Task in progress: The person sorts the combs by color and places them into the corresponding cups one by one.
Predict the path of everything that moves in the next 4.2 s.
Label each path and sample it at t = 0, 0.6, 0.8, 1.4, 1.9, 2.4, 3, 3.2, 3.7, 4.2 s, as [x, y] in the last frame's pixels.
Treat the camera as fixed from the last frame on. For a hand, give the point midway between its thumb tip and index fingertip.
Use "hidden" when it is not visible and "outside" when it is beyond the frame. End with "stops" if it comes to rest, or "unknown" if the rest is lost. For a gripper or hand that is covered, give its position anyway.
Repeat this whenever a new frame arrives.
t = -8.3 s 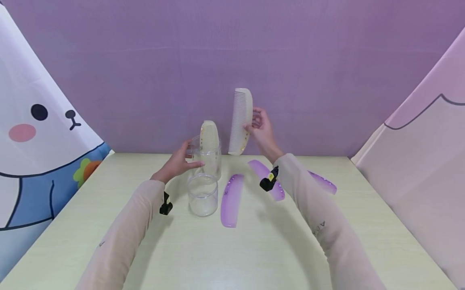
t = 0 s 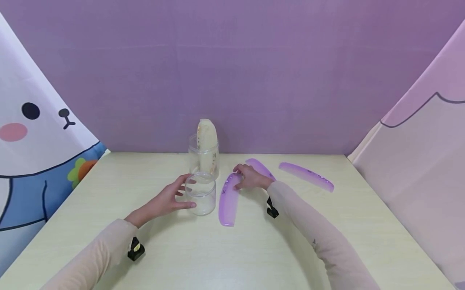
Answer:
purple comb: [229, 200] [228, 200] [228, 200] [228, 200] [228, 198] [227, 195] [227, 188] [228, 183] [231, 165] [234, 143]
right hand: [232, 181] [232, 182] [232, 182] [230, 181] [232, 174] [231, 172] [233, 162] [234, 157] [241, 138] [245, 119]

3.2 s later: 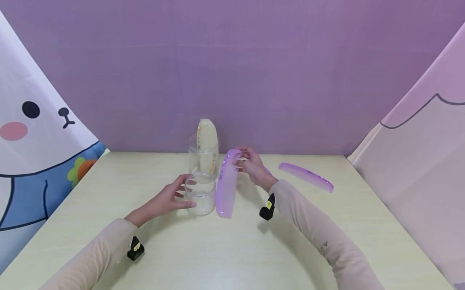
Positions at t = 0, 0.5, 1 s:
purple comb: [227, 183] [231, 165] [234, 143]
right hand: [234, 157] [241, 139] [246, 119]

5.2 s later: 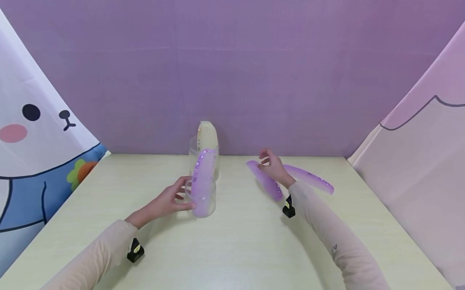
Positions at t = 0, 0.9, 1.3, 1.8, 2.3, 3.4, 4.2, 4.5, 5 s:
purple comb: [264, 180] [265, 180] [265, 181] [264, 181] [265, 181] [255, 161] [238, 147] [229, 150] [214, 159]
right hand: [257, 161] [261, 173] [260, 174] [261, 172] [264, 171] [261, 153] [245, 143] [234, 145] [220, 154]

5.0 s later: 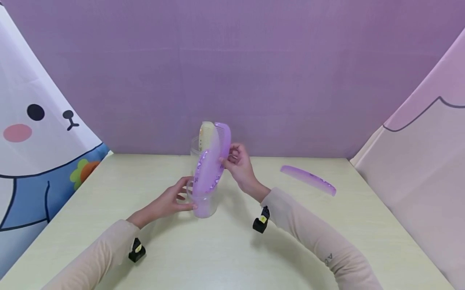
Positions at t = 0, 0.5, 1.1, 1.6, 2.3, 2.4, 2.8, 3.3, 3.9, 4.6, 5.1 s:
purple comb: [215, 160] [209, 169] [206, 176] [205, 181] stops
right hand: [222, 155] [215, 166] [212, 170] [211, 172] [212, 172] [213, 172] [214, 171] [228, 166] [260, 163] [291, 166] [304, 170]

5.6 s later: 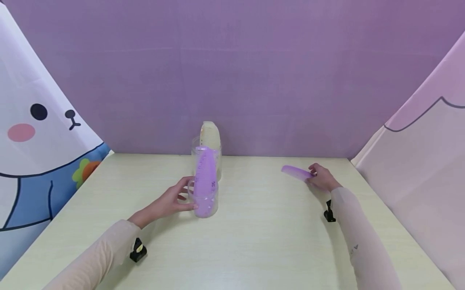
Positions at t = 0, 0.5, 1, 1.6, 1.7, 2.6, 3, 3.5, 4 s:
purple comb: [306, 176] [306, 175] [307, 174] [307, 174] [307, 174] [302, 170] [294, 166] [277, 168] [259, 165]
right hand: [307, 174] [306, 174] [306, 174] [307, 172] [307, 172] [301, 164] [293, 160] [277, 162] [261, 161]

